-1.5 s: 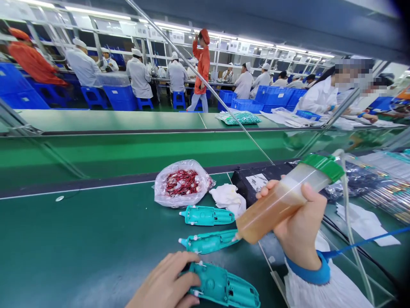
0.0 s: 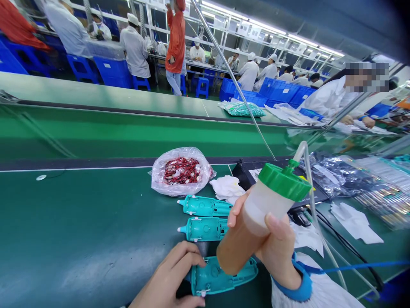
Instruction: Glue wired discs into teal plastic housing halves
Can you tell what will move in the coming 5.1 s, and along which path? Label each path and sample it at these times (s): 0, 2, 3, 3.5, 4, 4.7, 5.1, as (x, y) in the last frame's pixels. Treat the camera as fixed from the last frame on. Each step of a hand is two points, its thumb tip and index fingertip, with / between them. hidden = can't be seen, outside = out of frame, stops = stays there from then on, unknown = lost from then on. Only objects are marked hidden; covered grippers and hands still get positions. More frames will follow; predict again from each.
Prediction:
glue syringe with green cap: (259, 218) (264, 238) (263, 227) (268, 226) (270, 228) (262, 222) (272, 179)
right hand: (266, 213)/(243, 216) (276, 266)/(244, 214) (270, 245)/(245, 209) (272, 243)/(246, 205) (275, 248)/(247, 209) (272, 233)/(252, 204) unknown

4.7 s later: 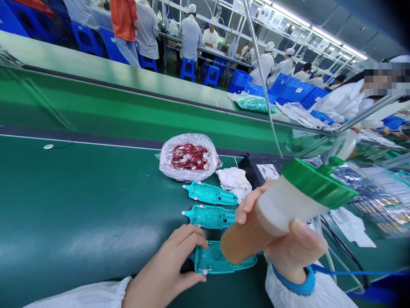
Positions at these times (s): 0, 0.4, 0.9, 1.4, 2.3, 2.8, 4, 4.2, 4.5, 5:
glue syringe with green cap: (279, 210) (282, 174) (284, 158) (277, 161) (277, 156) stops
left hand: (200, 276)/(209, 254) (196, 275)/(204, 255) (190, 261)/(202, 249) (184, 155)/(185, 157) (195, 147)/(189, 142) (199, 197)/(199, 208) (201, 259)/(201, 265) (202, 258)/(201, 265) stops

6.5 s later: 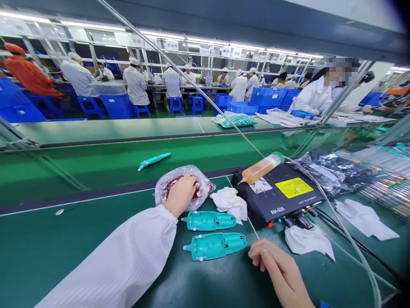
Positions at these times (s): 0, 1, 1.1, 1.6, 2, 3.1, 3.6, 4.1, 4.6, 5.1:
teal plastic housing half: (217, 246) (217, 246) (217, 246) (217, 246) (215, 245) (213, 254) stops
small disc with red wires: hidden (219, 258) (220, 259) (216, 281) (214, 249) (213, 255) stops
left hand: (200, 185)/(198, 181) (209, 258)/(221, 270) (209, 260)/(219, 270) (208, 273)/(213, 281) (199, 264)/(205, 264) (198, 274)/(209, 274) (197, 272)/(216, 261) (198, 275)/(217, 263) (198, 277)/(217, 264) (196, 278)/(217, 261)
right hand: (261, 249)/(254, 266) (232, 247)/(219, 254) (228, 249)/(217, 255) (229, 272)/(224, 280) (224, 245)/(220, 251) (222, 247)/(218, 255) (224, 246)/(224, 257) (221, 248)/(221, 256) (226, 252)/(219, 258) (226, 253)/(222, 257)

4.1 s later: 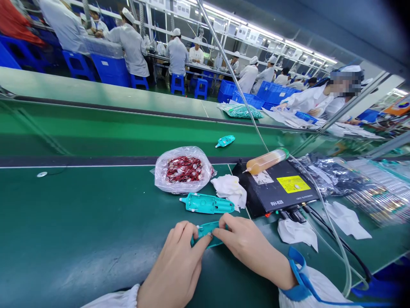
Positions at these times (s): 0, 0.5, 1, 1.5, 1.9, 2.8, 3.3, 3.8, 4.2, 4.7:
teal plastic housing half: (210, 234) (210, 235) (210, 236) (213, 238) (213, 237) (217, 235) (225, 240) (154, 127) (164, 132) (164, 132)
small disc with red wires: (210, 235) (210, 236) (210, 238) (211, 239) (210, 239) (210, 238) (212, 240) (141, 133) hidden hidden
left hand: (192, 253)/(212, 244) (193, 255)/(211, 245) (191, 256)/(212, 242) (189, 258)/(211, 242) (191, 259)/(211, 241) (191, 257)/(212, 240) (205, 251)/(207, 233) (143, 132)/(139, 135) (182, 154)/(179, 159) (198, 166)/(195, 162)
right hand: (219, 230)/(216, 238) (223, 235)/(214, 239) (221, 236)/(217, 239) (222, 235)/(219, 241) (223, 233)/(217, 241) (226, 224)/(225, 232) (247, 214)/(240, 218) (245, 214)/(243, 222) (246, 218)/(243, 216) (237, 222)/(238, 231)

